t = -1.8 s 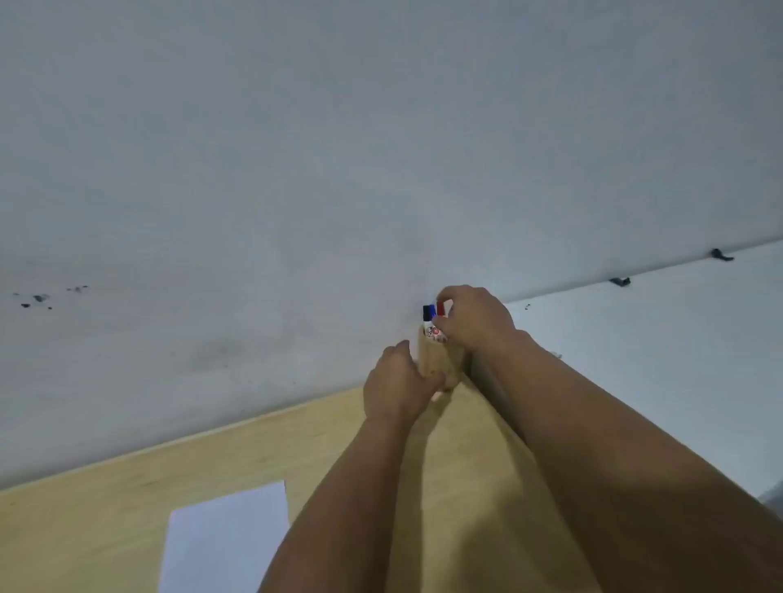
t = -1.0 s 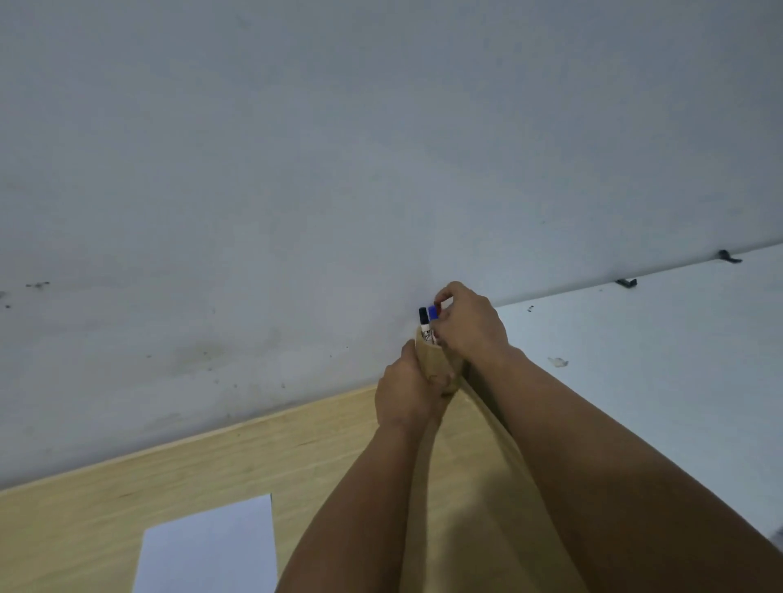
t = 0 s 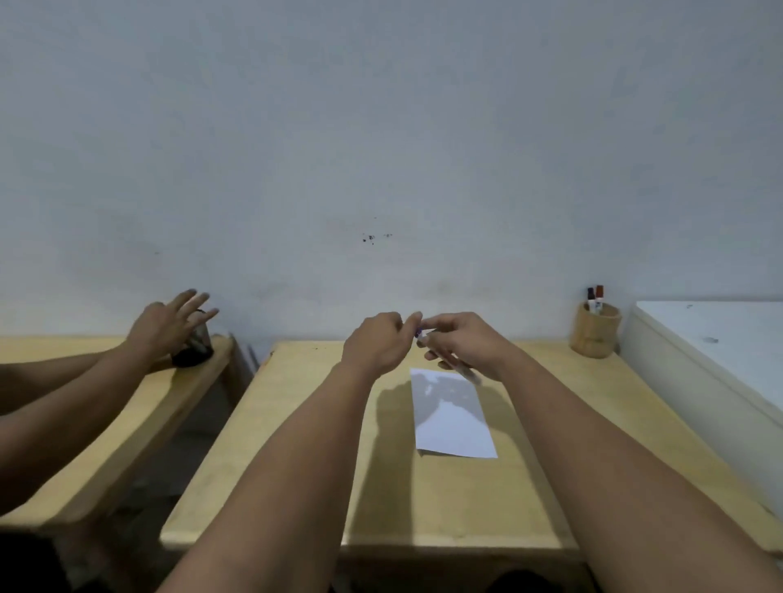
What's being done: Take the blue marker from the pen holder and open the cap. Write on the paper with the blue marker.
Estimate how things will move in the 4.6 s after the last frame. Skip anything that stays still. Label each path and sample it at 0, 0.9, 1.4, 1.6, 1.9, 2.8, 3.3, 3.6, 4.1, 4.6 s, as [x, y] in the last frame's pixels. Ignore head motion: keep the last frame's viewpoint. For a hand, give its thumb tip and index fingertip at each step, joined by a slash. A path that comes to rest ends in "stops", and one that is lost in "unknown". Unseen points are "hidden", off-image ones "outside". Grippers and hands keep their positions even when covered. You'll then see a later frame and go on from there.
blue marker: [443, 351] [463, 349] [470, 325] [475, 333] [456, 351] [446, 372] [443, 375] [442, 376] [439, 375] [449, 350]
blue marker cap: [417, 331] [401, 353] [394, 362] stops
left hand: [415, 312]/[405, 344] [392, 334]/[383, 338] [393, 362]/[383, 359] [407, 377]/[400, 368] [416, 420]/[415, 393] [430, 460]/[410, 390] [427, 464]/[407, 393] [425, 466]/[406, 393] [426, 468]/[406, 393] [393, 363]/[393, 342]
right hand: [426, 341]/[416, 332] [454, 329]/[457, 327] [452, 333]/[447, 324] [458, 326]/[453, 331] [436, 351]/[428, 352] [419, 363]/[424, 381] [422, 375]/[428, 389] [419, 375]/[424, 388] [417, 377]/[420, 388] [417, 342]/[429, 360]

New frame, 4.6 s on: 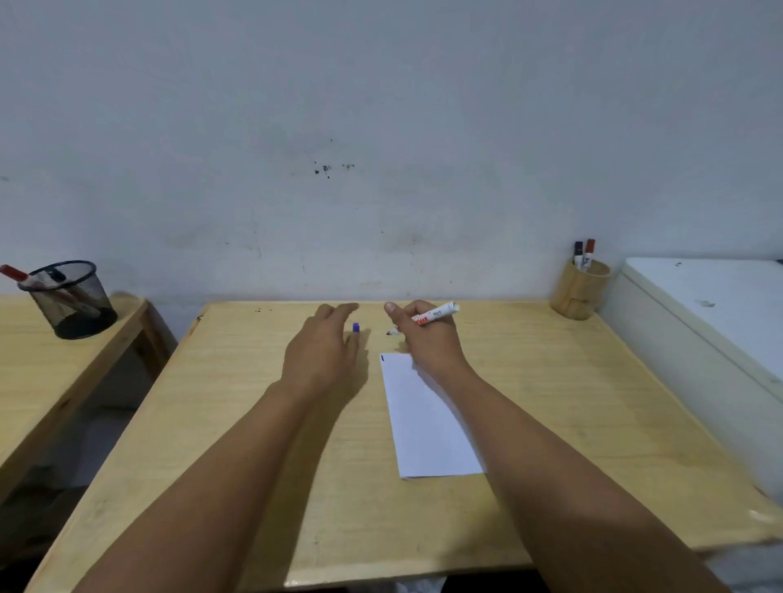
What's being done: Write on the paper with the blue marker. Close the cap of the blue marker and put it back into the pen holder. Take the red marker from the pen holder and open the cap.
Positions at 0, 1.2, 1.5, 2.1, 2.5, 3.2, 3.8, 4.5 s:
blue marker: [426, 318] [409, 325] [459, 343] [635, 229] [583, 266] stops
blue marker cap: [356, 328] [393, 305] [441, 308] [658, 193] [583, 256] stops
red marker: [587, 258] [587, 258] [587, 258] [587, 258] [587, 258] [645, 200] [449, 311] [423, 333]
red marker cap: [590, 246] [590, 246] [590, 246] [590, 246] [590, 246] [661, 166] [416, 274] hidden
left hand: [356, 334]/[356, 307] [382, 301]/[386, 300] [440, 302]/[442, 302] [598, 293]/[562, 261] [603, 286]/[576, 263] [591, 270]/[561, 246] [415, 249]/[411, 289] [351, 298]/[339, 317]
right hand: [387, 308]/[401, 331] [410, 331]/[402, 318] [452, 336]/[449, 326] [638, 218]/[647, 213] [609, 242]/[597, 247] [654, 175]/[653, 186] [431, 295]/[423, 290] [416, 313]/[417, 308]

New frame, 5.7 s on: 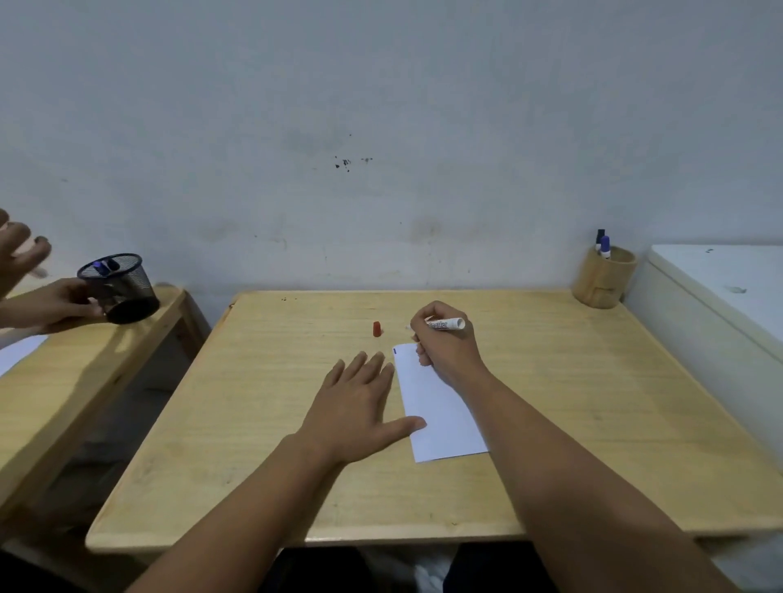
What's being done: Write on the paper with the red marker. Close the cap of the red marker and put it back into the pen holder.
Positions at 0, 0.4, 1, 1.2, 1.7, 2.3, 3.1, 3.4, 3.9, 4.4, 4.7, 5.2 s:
red marker: [440, 324] [437, 330] [427, 328] [429, 328] [427, 325] [424, 323] [440, 296] [461, 313] [447, 291] [537, 279] [678, 215] [654, 228]
red marker cap: [377, 329] [377, 329] [377, 329] [377, 329] [377, 329] [377, 329] hidden hidden [423, 270] [523, 260] [684, 189] [655, 207]
left hand: [421, 418]/[391, 359] [412, 408]/[393, 358] [412, 424]/[388, 360] [414, 431]/[387, 360] [417, 437]/[379, 358] [417, 437]/[379, 358] [379, 322]/[380, 310] [380, 310]/[382, 306] [417, 260]/[422, 264] [509, 243]/[519, 255] [604, 266]/[578, 242] [627, 277]/[600, 260]
right hand: [414, 323]/[416, 330] [406, 320]/[411, 334] [400, 323]/[407, 339] [405, 328]/[407, 340] [403, 329]/[405, 342] [403, 333]/[408, 344] [423, 298]/[421, 286] [451, 302]/[446, 293] [447, 301]/[442, 286] [528, 286]/[524, 272] [668, 212]/[674, 207] [614, 229]/[620, 225]

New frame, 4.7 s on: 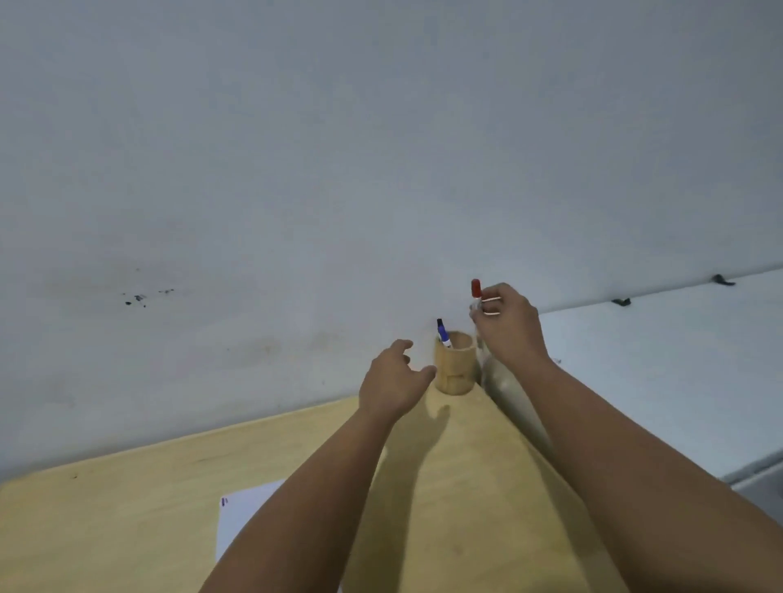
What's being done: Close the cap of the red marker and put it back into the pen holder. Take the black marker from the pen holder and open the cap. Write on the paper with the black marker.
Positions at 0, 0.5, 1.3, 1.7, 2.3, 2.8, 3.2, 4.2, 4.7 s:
red marker: [477, 312] [466, 322] [451, 337] hidden hidden hidden hidden hidden hidden
red marker cap: [476, 287] [463, 301] [442, 322] stops
black marker: [442, 334] [442, 334] [442, 274] [392, 385] [241, 483] [281, 465] [306, 411] [261, 462] [271, 469]
black marker cap: [440, 324] [440, 324] [449, 243] [359, 341] [185, 452] [187, 477] [188, 492] [181, 501] [181, 501]
left hand: [434, 366]/[411, 341] [467, 364]/[444, 349] [432, 350]/[408, 321] [311, 361]/[311, 363] [171, 426]/[182, 462] [168, 454]/[150, 470] [193, 490]/[179, 495] outside/[204, 546] outside/[199, 545]
right hand: [474, 306]/[479, 300] [447, 318]/[452, 314] [441, 241]/[441, 252] [364, 351]/[350, 353] [189, 470]/[192, 468] [262, 440]/[261, 437] [279, 435]/[274, 413] [215, 463]/[230, 494] [239, 481]/[245, 504]

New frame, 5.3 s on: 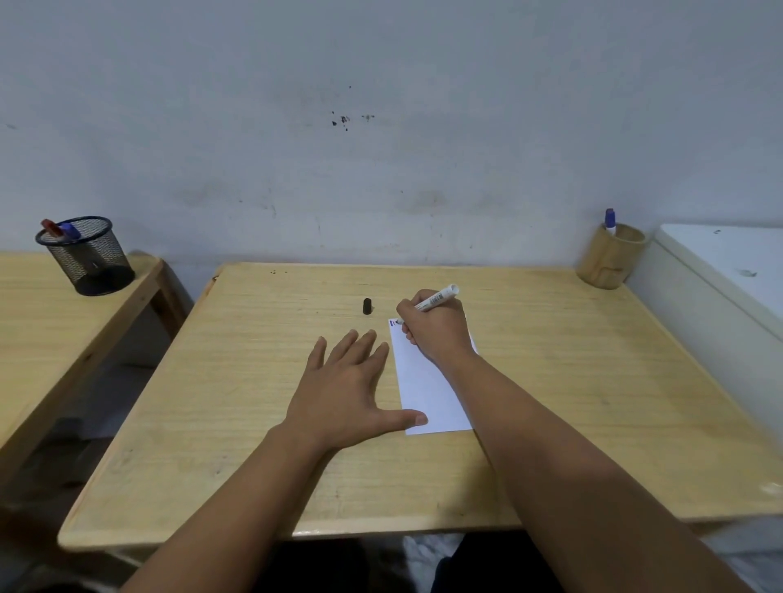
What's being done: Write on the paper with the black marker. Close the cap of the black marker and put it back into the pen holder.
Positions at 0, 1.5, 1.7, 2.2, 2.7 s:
black marker: [429, 303] [427, 288] [434, 280] [511, 241] [670, 190]
black marker cap: [367, 306] [401, 259] [408, 260] [499, 218] [697, 151]
left hand: [422, 414]/[386, 338] [393, 252]/[398, 256] [397, 253]/[407, 259] [491, 222]/[514, 209] [625, 262]/[576, 222]
right hand: [407, 309]/[411, 325] [427, 290]/[423, 283] [436, 283]/[429, 278] [509, 248]/[503, 240] [681, 174]/[685, 176]

